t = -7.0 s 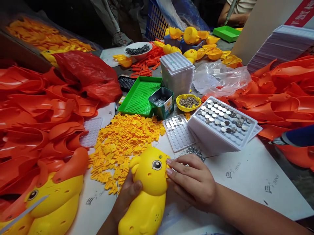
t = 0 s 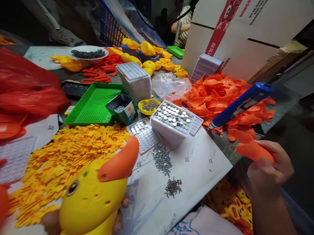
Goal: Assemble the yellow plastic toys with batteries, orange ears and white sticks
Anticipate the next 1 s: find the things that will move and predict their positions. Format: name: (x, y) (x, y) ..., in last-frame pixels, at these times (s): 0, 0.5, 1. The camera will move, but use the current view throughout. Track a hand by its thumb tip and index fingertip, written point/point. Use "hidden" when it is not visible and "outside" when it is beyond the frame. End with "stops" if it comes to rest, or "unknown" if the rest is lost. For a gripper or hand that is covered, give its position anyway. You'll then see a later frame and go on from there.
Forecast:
orange plastic ear: hidden (143, 177) (149, 175)

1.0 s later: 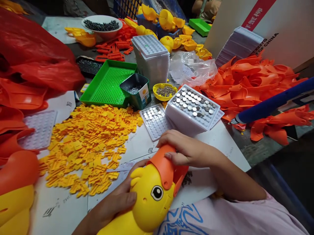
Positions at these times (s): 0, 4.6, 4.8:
yellow plastic duck toy: (145, 206) (128, 184) (130, 187)
orange plastic ear: (181, 178) (149, 133) (152, 135)
orange plastic ear: (163, 165) (130, 132) (133, 133)
left hand: (135, 191)/(149, 160) (112, 173)/(128, 166) (112, 177)/(122, 163)
right hand: (166, 156)/(161, 151) (164, 160)/(166, 165) (162, 161)/(163, 165)

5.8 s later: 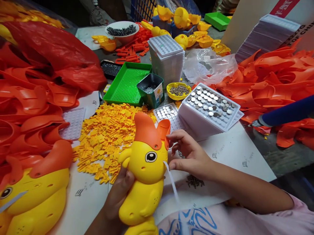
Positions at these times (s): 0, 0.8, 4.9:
yellow plastic duck toy: (144, 183) (158, 184) hidden
orange plastic ear: (164, 131) (174, 131) hidden
orange plastic ear: (147, 131) (157, 132) hidden
white plastic stick: (172, 183) (160, 184) hidden
left hand: (129, 171)/(136, 156) (152, 204)/(161, 154) (108, 160)/(140, 160)
right hand: (168, 168)/(168, 139) (166, 170)/(180, 124) (170, 140)/(165, 136)

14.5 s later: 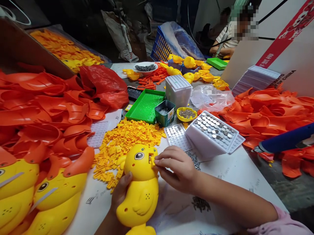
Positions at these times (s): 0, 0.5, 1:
small yellow battery cover: (155, 159) (154, 163) (152, 168)
left hand: (131, 171)/(138, 162) (134, 174)/(142, 165) (136, 171)/(138, 169)

